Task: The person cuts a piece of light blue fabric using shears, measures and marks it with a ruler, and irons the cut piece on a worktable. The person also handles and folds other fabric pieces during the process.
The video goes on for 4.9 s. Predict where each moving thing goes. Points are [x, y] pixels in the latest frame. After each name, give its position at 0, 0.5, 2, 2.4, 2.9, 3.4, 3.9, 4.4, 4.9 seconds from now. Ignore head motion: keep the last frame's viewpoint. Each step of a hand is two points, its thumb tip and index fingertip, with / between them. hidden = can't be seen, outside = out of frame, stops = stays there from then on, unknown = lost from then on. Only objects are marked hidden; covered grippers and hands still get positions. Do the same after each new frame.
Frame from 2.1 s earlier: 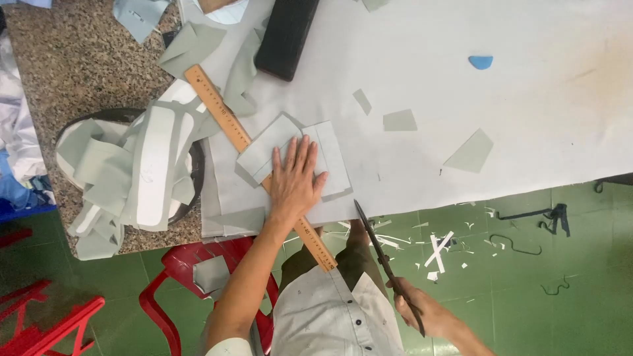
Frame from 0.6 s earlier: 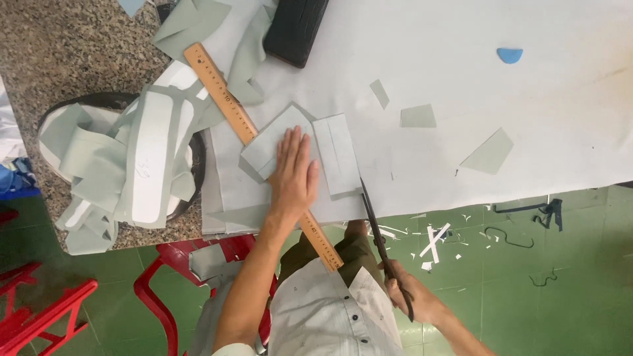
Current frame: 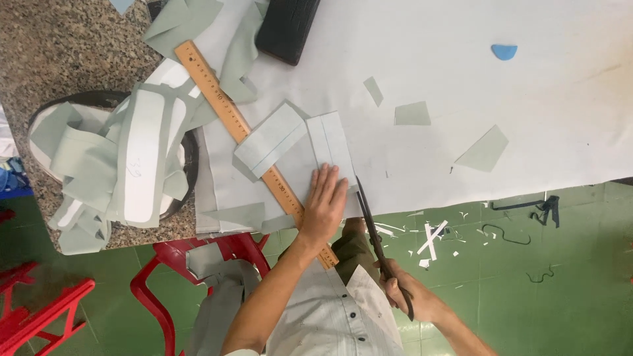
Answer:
large black shears: [379, 245] [369, 231] [425, 228] [447, 231] [481, 207] [600, 104] [579, 32] [585, 44] [585, 44]
small pale blue fabric rectangle: [330, 148] [331, 148] [324, 147] [237, 154] [251, 144] [265, 134] [329, 133] [223, 169] [134, 141]
pale blue fabric rectangle with grey edge: [270, 139] [270, 139] [270, 139] [270, 139] [270, 139] [270, 139] [354, 169] [244, 170] hidden
light wooden ruler: [257, 155] [257, 155] [257, 155] [257, 155] [257, 155] [257, 155] [257, 155] [257, 155] [266, 171]
narrow grey fabric scrap: [373, 91] [373, 91] [373, 91] [373, 91] [373, 91] [373, 91] [373, 91] [373, 91] [347, 99]
left hand: [343, 189]/[345, 180] [345, 194]/[346, 185] [332, 181]/[335, 169] [231, 168]/[228, 158] [290, 138]/[299, 134] [286, 138]/[265, 123] [345, 129]/[327, 161] [206, 188]/[196, 174] [307, 190]/[274, 167]
right hand: [387, 283]/[371, 272] [372, 263]/[364, 258] [417, 255]/[405, 252] [435, 260]/[418, 249] [470, 233]/[448, 231] [563, 136]/[562, 148] [559, 83]/[571, 57] [477, 86]/[492, 64] [335, 112]/[339, 85]

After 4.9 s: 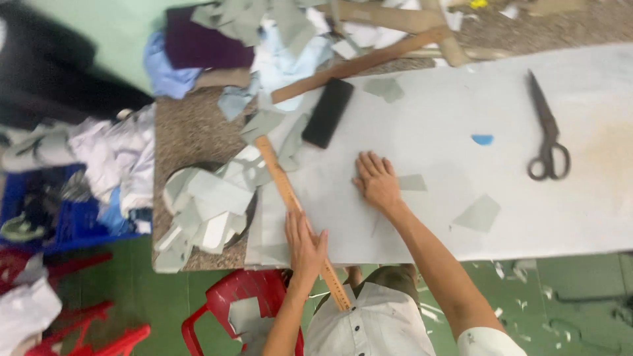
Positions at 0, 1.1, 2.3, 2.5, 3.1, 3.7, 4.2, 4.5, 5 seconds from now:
large black shears: [547, 131] [543, 106] [554, 72] stops
light wooden ruler: [302, 222] [279, 183] stops
grey fabric remnant: [232, 20] [232, 20] [232, 20] [232, 20] [223, 0] [350, 126] [326, 78] [297, 137] [297, 137]
long grey fabric remnant: [293, 25] [293, 25] [293, 25] [293, 25] [293, 25] [293, 25] [293, 25] [294, 26] [377, 135]
left hand: [326, 231]/[304, 212] [441, 200]/[424, 180] [330, 144]/[318, 122] [326, 138]/[314, 120] [322, 133]/[313, 118] [327, 144]/[306, 116] [323, 135]/[312, 116] stops
right hand: [354, 178]/[356, 160] [541, 128]/[548, 110] [362, 81]/[363, 72] [293, 68]/[292, 60] [224, 39]/[226, 28] [401, 113]/[411, 105] [300, 47]/[330, 57] [304, 43]/[314, 51] [396, 175]/[407, 180]

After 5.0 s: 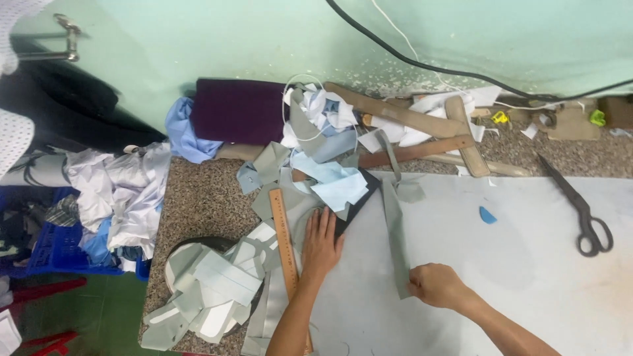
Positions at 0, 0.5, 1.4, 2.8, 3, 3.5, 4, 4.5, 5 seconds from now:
black smartphone: [358, 198] [358, 198] [357, 222] stops
long grey fabric remnant: [397, 237] [418, 257] hidden [526, 306] [526, 306] [441, 259] [330, 169] stops
pale blue striped fabric piece: [331, 181] [331, 181] [331, 181] [481, 266] [476, 260] outside outside [629, 276] [474, 285]
left hand: [343, 235]/[334, 213] [343, 235]/[333, 215] [353, 268]/[344, 245] [483, 299]/[461, 256] [492, 312]/[461, 263] [404, 250]/[402, 245] [477, 278]/[482, 249] [442, 250]/[465, 247] [413, 308]/[416, 298]
right hand: [413, 284]/[423, 293] [454, 303]/[461, 302] [364, 188]/[369, 186] [514, 275]/[508, 250] [516, 252]/[515, 246] outside outside outside [580, 321]/[584, 313]

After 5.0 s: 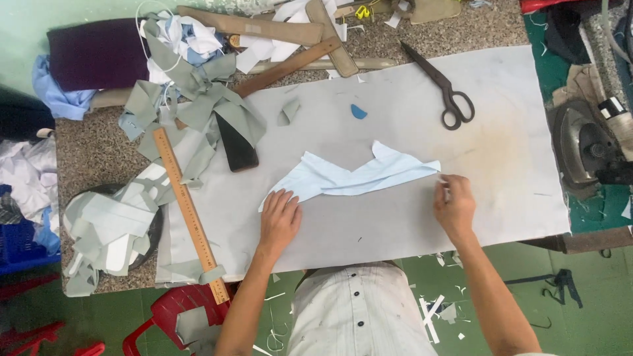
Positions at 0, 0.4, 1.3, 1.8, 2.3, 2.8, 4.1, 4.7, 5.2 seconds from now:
pale blue striped fabric piece: [351, 176] [347, 177] [353, 188] [350, 203] [354, 199] [344, 196] [373, 200] [376, 205] [320, 153]
left hand: [298, 207]/[299, 198] [323, 207]/[305, 201] [308, 228]/[300, 210] [315, 262]/[300, 234] [316, 208]/[301, 186] [315, 244]/[295, 233] [289, 236]/[277, 226] [208, 159]/[208, 157] [154, 99]/[137, 103]
right hand: [441, 185]/[443, 177] [376, 189]/[380, 188] [412, 220]/[426, 203] [405, 239]/[412, 216] [386, 216]/[389, 192] [367, 219]/[367, 192] [344, 218]/[342, 198] [327, 220]/[343, 193] [289, 116]/[295, 119]

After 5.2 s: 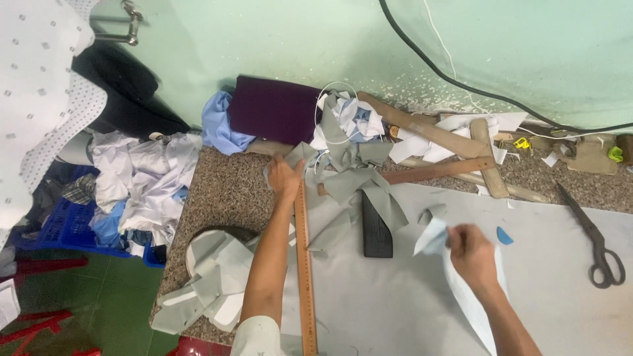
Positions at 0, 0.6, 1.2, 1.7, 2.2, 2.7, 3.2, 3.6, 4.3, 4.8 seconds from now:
pale blue striped fabric piece: [465, 272] [353, 128] [359, 146] stops
long light blue fabric piece: [271, 175] [279, 169] [295, 115] [358, 205] [469, 308] [492, 347] [528, 343] [539, 345] [624, 352] [602, 332]
folded grey fabric scrap: [300, 155] [280, 86] [275, 84] stops
left hand: [302, 160]/[283, 157] [310, 160]/[299, 155] [268, 116]/[276, 125] [294, 156]/[297, 125] [373, 288]/[367, 286] [432, 342]/[423, 324] [420, 334]/[414, 314] [453, 324]/[460, 293] [408, 261]/[418, 256] [432, 295]/[430, 284]
right hand: [452, 230]/[453, 232] [347, 164]/[355, 149] [361, 188]/[374, 169] [400, 280]/[399, 264] [620, 344]/[621, 330] outside/[528, 353] outside/[624, 353] outside outside outside

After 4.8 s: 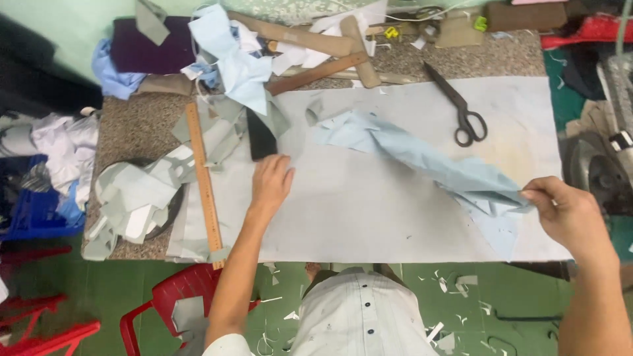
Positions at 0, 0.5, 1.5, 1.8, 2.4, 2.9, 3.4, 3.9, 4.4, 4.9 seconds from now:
long light blue fabric piece: [435, 168] [476, 191] [403, 207] [407, 206] [403, 199] [400, 204] [370, 196] [420, 130] [413, 136] [392, 206]
left hand: [294, 169]/[290, 159] [350, 151]/[358, 145] [265, 231]/[263, 215] [319, 230]/[318, 216] [297, 211]/[278, 194] [267, 203]/[260, 207] [321, 217]/[316, 202] [275, 159]/[282, 140] [243, 148]/[249, 141] [258, 207]/[262, 203]
right hand: [529, 195]/[533, 190] [613, 203]/[618, 204] [475, 221]/[487, 212] [430, 230]/[441, 217] [406, 223]/[414, 209] [408, 229]/[415, 217] [442, 215]/[453, 209] [543, 94]/[536, 99] [564, 133]/[555, 136] [474, 219]/[474, 225]

